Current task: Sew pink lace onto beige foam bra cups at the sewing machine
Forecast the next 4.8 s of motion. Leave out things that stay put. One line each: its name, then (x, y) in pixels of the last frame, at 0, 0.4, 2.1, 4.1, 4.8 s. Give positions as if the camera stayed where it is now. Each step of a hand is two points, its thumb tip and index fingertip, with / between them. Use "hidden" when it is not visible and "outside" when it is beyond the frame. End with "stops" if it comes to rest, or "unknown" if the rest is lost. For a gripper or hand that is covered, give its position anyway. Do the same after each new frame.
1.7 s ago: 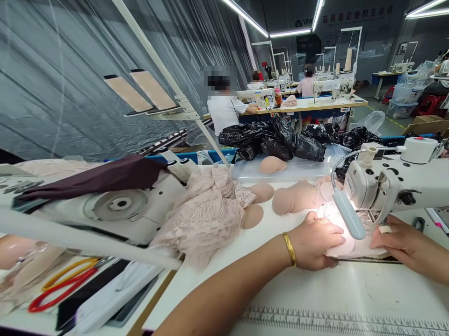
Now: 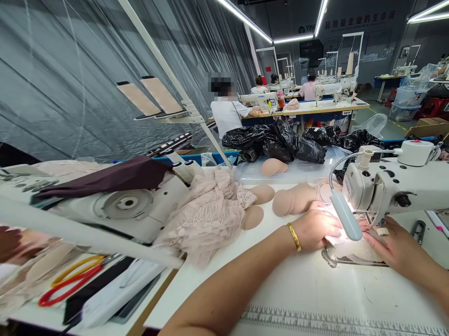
pink lace-covered bra cup: (349, 243) (349, 243) (336, 215) (330, 235) hidden
left hand: (329, 237)/(333, 244) (327, 236)/(334, 242) (337, 223)/(337, 222) (322, 309)/(321, 309) (235, 246)/(241, 249)
right hand: (366, 235)/(363, 236) (367, 236)/(364, 234) (361, 243)/(354, 240) (341, 286)/(327, 272) unknown

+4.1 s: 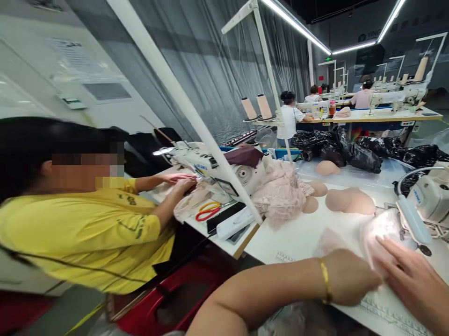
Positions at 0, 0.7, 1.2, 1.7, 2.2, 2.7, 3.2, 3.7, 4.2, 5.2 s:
pink lace piece: hidden (301, 196) (412, 319) (360, 282) (363, 266) (372, 270) (374, 274) (373, 278) (377, 283) (365, 301)
black thread snips: outside outside outside outside (420, 273) outside stops
left hand: (369, 289)/(367, 290) (305, 215)/(307, 219) (369, 305)/(353, 311) (395, 277)/(394, 263) (361, 253)/(366, 248) (374, 250)/(375, 249) (366, 315)/(367, 301) (362, 276)/(353, 268) (379, 303)/(369, 272) (388, 265)/(375, 261)

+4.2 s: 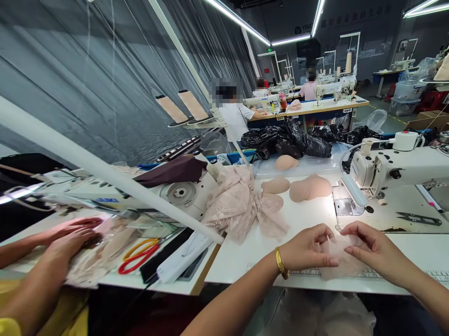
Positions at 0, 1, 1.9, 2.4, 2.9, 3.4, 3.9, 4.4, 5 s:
pink lace piece: (340, 254) (329, 276) (323, 245) (324, 245) (332, 257) (330, 217) (318, 217) stops
beige foam bra cup: (299, 191) (299, 191) (303, 191) (289, 182) (330, 257) (330, 215) (341, 218) stops
left hand: (341, 270)/(332, 247) (340, 237)/(333, 237) (306, 198)/(305, 186) (285, 183)/(288, 182) (335, 243)/(335, 230) (323, 223)/(324, 230) (340, 225)/(338, 228) (340, 224)/(337, 227) (345, 226)/(340, 227)
right hand: (345, 247)/(341, 236) (341, 276)/(340, 276) (342, 220)/(346, 230) (347, 218)/(347, 230) (347, 239)/(347, 237) (354, 224)/(342, 228) (361, 224)/(346, 225) stops

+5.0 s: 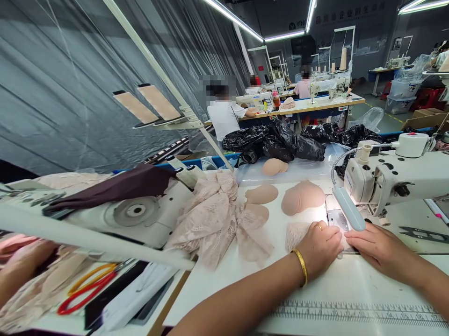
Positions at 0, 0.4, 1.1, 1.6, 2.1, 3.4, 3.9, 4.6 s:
pink lace piece: (309, 235) (329, 230) (341, 234) (341, 232) (317, 239) (334, 275) (335, 261) (364, 277)
beige foam bra cup: (337, 236) (341, 233) (344, 233) (343, 232) (327, 247) (345, 288) (342, 273) (357, 256)
left hand: (342, 245)/(336, 246) (344, 236)/(340, 232) (346, 231)/(346, 229) (343, 224)/(343, 223) (357, 305)/(359, 284) (329, 261)/(333, 253) (330, 244)/(334, 240) (341, 270)/(349, 276)
right hand: (360, 244)/(346, 246) (361, 239)/(350, 241) (363, 237)/(353, 242) (363, 236)/(351, 237) (348, 240)/(344, 224) (362, 285)/(363, 245) (363, 290)/(367, 243) (366, 236)/(355, 243)

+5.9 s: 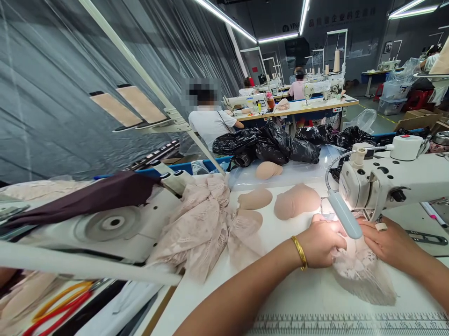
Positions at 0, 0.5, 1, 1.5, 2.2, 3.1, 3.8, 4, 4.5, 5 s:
pink lace piece: (358, 263) (354, 259) (351, 250) (342, 238) (355, 240) (348, 239) stops
beige foam bra cup: (352, 248) (348, 244) (343, 237) (339, 235) (339, 241) (345, 240) stops
left hand: (333, 256)/(345, 259) (327, 252)/(334, 255) (339, 241)/(339, 245) (335, 242)/(335, 232) (322, 250)/(336, 251) (325, 238)/(338, 240) (322, 241)/(337, 242) (322, 242)/(338, 243) (322, 242)/(334, 244) (325, 237)/(336, 239)
right hand: (369, 232)/(355, 234) (369, 236)/(359, 245) (371, 227)/(367, 231) (355, 252)/(347, 243) unknown

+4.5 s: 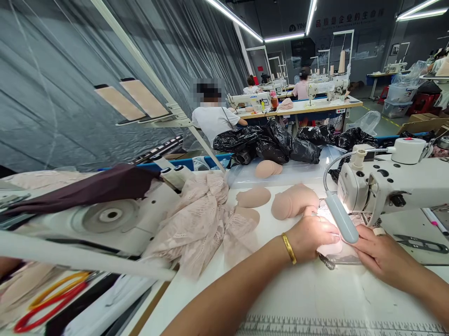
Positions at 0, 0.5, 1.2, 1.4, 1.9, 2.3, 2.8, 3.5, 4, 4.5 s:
pink lace piece: (341, 243) (344, 242) (344, 243) (344, 243) (344, 244) (344, 243) (334, 231) (328, 216) stops
beige foam bra cup: (339, 244) (341, 243) (341, 243) (341, 243) (341, 244) (341, 241) (334, 231) (330, 218) (327, 215) (327, 215)
pink lace piece: (240, 235) (240, 235) (240, 235) (240, 235) (240, 235) (240, 235) (240, 235) (240, 235) (240, 235) (281, 292)
left hand: (318, 245)/(331, 247) (322, 240)/(333, 242) (318, 237)/(334, 237) (319, 237)/(333, 239) (321, 239)/(333, 241) (325, 237)/(334, 237) (337, 251)/(332, 252) (339, 240)/(337, 237) (316, 278)/(318, 265) (272, 283)/(274, 264)
right hand: (358, 248)/(347, 253) (364, 238)/(350, 238) (365, 236)/(358, 236) (365, 232)/(358, 228) (365, 235)/(359, 229) (366, 234)/(361, 231) (365, 249)/(352, 247) (362, 241)/(349, 240) unknown

